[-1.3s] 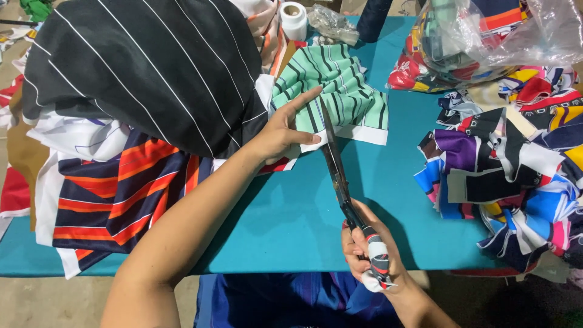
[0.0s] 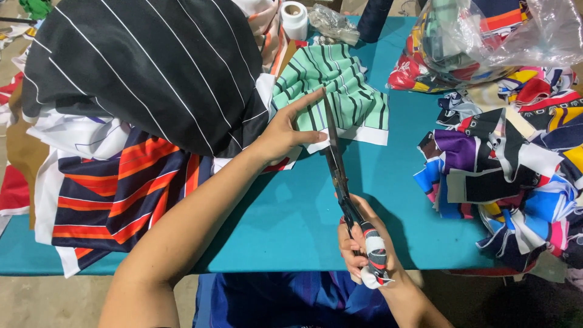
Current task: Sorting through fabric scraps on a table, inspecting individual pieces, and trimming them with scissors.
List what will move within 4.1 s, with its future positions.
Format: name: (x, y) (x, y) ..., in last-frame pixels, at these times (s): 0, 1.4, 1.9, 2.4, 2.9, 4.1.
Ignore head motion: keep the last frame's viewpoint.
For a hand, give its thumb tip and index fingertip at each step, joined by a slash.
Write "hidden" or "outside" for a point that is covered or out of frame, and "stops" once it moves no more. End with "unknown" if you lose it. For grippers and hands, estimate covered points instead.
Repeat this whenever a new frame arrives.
large scissors with fabric-wrapped handle: (344, 191) (335, 153) (336, 152) (338, 151) (401, 123) (355, 119)
mint green striped fabric scrap: (334, 93) (325, 87) (326, 86) (327, 87) (321, 84) (327, 138)
left hand: (325, 136)/(325, 90) (308, 112)/(290, 62) (315, 115)/(292, 59) (309, 108)/(289, 62) (303, 114)/(314, 92) (318, 135)/(319, 130)
right hand: (352, 228)/(339, 193) (346, 175)/(331, 171) (344, 177)/(329, 163) (347, 181)/(335, 163) (409, 169)/(414, 127) (351, 154)/(344, 145)

